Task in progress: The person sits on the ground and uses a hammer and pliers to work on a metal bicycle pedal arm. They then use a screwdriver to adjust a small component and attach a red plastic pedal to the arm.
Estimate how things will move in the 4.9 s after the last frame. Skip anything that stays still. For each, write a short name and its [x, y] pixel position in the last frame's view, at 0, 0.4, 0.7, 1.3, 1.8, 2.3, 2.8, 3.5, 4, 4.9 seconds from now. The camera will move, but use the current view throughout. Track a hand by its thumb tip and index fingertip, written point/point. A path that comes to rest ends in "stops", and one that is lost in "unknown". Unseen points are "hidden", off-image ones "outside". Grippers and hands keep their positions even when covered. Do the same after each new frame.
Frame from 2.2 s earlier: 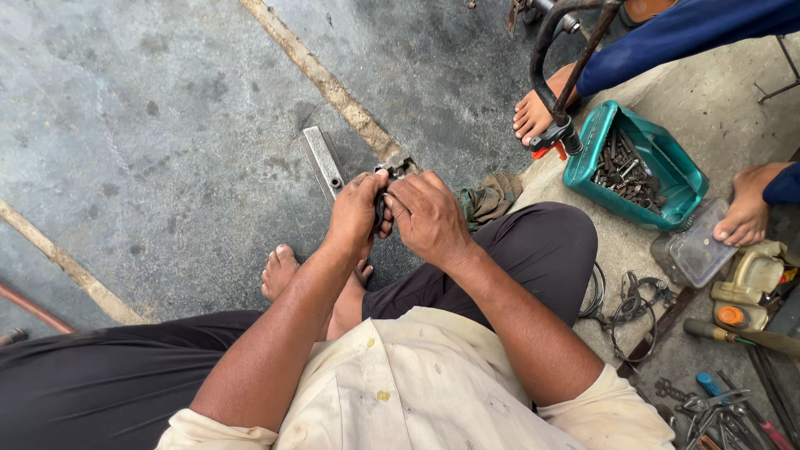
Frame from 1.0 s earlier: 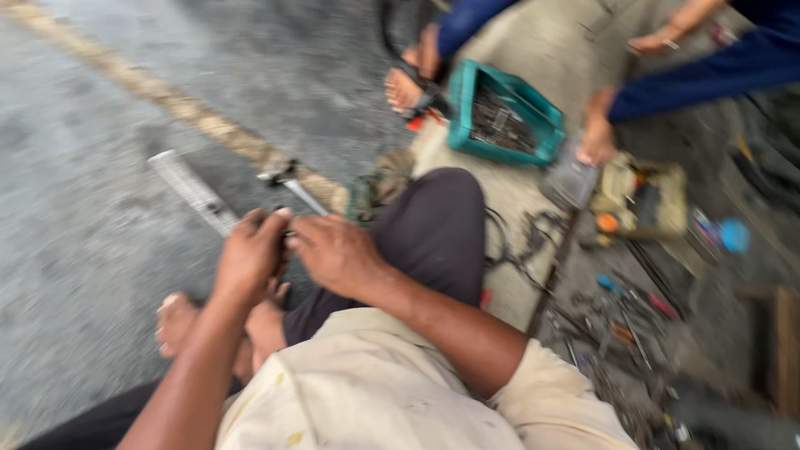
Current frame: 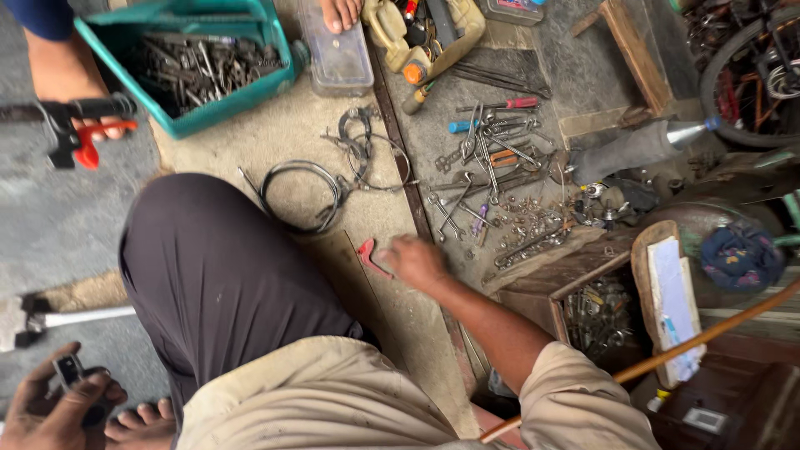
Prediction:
black brake lever bracket: [79, 385] [21, 418] outside outside outside outside outside outside outside outside
steel pliers: hidden hidden hidden [404, 201] outside outside outside outside outside outside
small silver bolt: hidden hidden [74, 383] [62, 418] outside hidden hidden hidden hidden hidden
left hand: [93, 381]/[78, 362] [53, 405]/[35, 369] [75, 426]/[14, 357] [63, 445]/outside outside outside outside [31, 444]/[67, 433] [8, 445]/[47, 444] [13, 428]/[53, 437]
right hand: [382, 252]/[396, 249] [451, 162]/[455, 164] [411, 150]/[418, 150] [368, 198]/[369, 195] [147, 441]/[152, 435] outside/[121, 430] [149, 449]/[201, 425] [161, 433]/[210, 399] [144, 446]/[199, 417] [162, 405]/[202, 377]

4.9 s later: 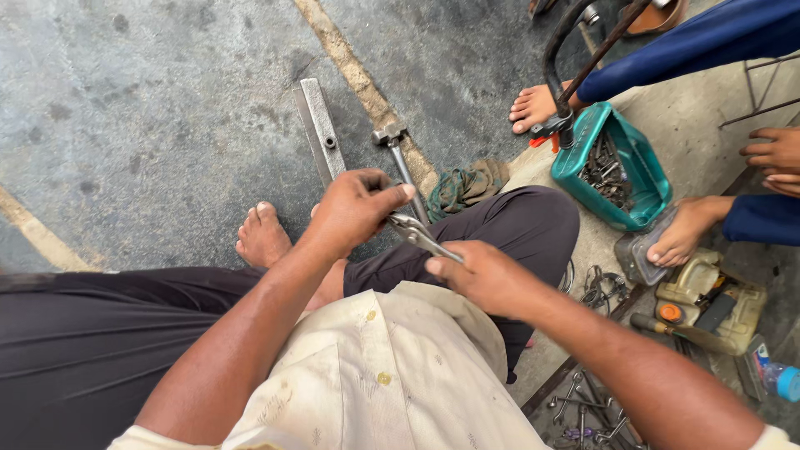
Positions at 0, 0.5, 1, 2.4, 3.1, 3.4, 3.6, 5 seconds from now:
black brake lever bracket: [381, 200] [308, 148] [327, 145] [264, 121] [249, 166] stops
steel pliers: [420, 238] [431, 235] [389, 206] [353, 172] stops
steel hammer: [394, 144] [394, 144] [394, 144] [394, 144] [394, 144] [394, 144] [381, 115] [310, 94]
small silver bolt: hidden hidden hidden hidden [350, 120] [343, 117] [323, 111] [318, 123]
left hand: [409, 192]/[395, 212] [322, 122]/[323, 137] [362, 171]/[358, 148] [288, 140]/[271, 131] [341, 124]/[339, 116] [333, 120]/[331, 111] [316, 116]/[316, 111] [314, 128]/[310, 124]
right hand: [433, 266]/[455, 281] [432, 257]/[439, 282] [394, 223]/[380, 242] [396, 186]/[391, 184] [356, 120]/[354, 115] [352, 121]/[351, 113] [395, 131]/[400, 121] [338, 133]/[347, 122]

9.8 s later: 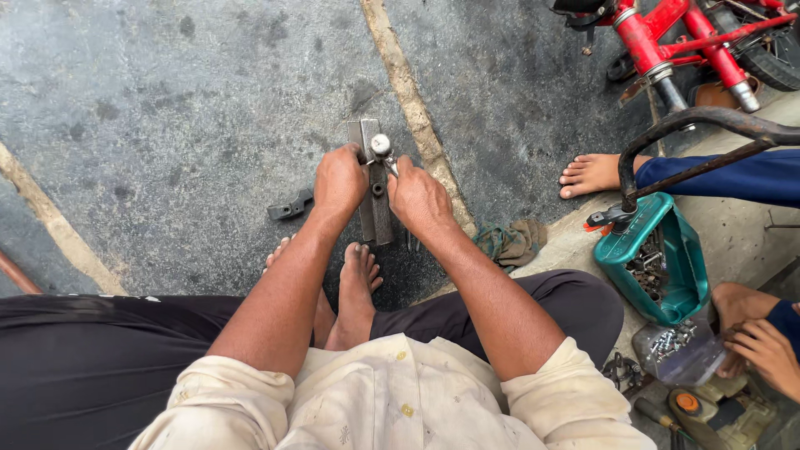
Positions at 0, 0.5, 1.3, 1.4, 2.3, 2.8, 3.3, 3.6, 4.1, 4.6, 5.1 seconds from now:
black brake lever bracket: [290, 207] [290, 207] [290, 207] [290, 207] [290, 207] [305, 207] [395, 208] [493, 297] [479, 313] [495, 325] [500, 336]
steel hammer: [382, 150] [386, 151] [389, 146] [394, 148] [403, 149] [450, 172] [474, 194] stops
small metal clamp band: hidden hidden hidden hidden hidden hidden hidden [437, 229] [447, 246] [460, 254] [465, 261]
left hand: [361, 162]/[360, 156] [364, 161]/[362, 157] [362, 162]/[362, 158] [363, 161]/[362, 157] [363, 164]/[361, 161] [307, 195]/[292, 170] [369, 195]/[372, 177] [430, 250]/[425, 220] [430, 283]/[415, 250] [439, 282]/[428, 252] [446, 286]/[436, 261]
right hand: [391, 177]/[404, 173] [392, 177]/[404, 175] [396, 175]/[407, 173] [396, 176]/[407, 164] [405, 177]/[414, 173] [454, 193]/[464, 183] [425, 196]/[425, 176] [441, 244]/[447, 208] [445, 264]/[447, 247] [454, 269]/[459, 254] [458, 272]/[463, 258]

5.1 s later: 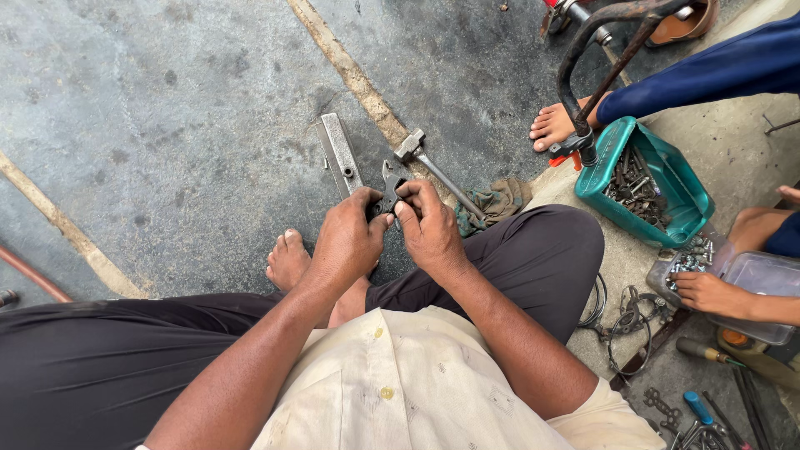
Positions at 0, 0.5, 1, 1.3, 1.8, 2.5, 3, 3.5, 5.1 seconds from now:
black brake lever bracket: [384, 205] [389, 191] [343, 171] [344, 183] [369, 220] [364, 223] [347, 216] [393, 187] hidden
left hand: [389, 216]/[377, 198] [392, 212]/[383, 192] [351, 186]/[339, 172] [342, 197]/[345, 178] [360, 211]/[366, 221] [356, 227]/[357, 213] [342, 210]/[341, 216] [376, 164]/[386, 178] [315, 157]/[303, 143]
right hand: [401, 203]/[403, 191] [404, 198]/[406, 187] [451, 141]/[446, 136] [464, 165]/[464, 158] [559, 286]/[570, 275] [583, 411]/[601, 412] [601, 415]/[601, 424] [568, 299]/[577, 302] unknown

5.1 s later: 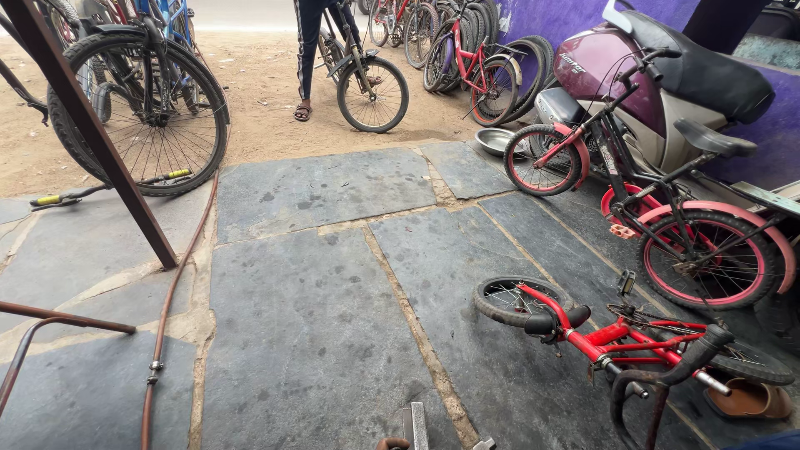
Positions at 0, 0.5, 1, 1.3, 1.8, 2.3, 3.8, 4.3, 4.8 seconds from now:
left hand: [407, 434]/[400, 420] [419, 441]/[410, 429] outside/[411, 447] outside outside outside/[418, 441] outside outside outside

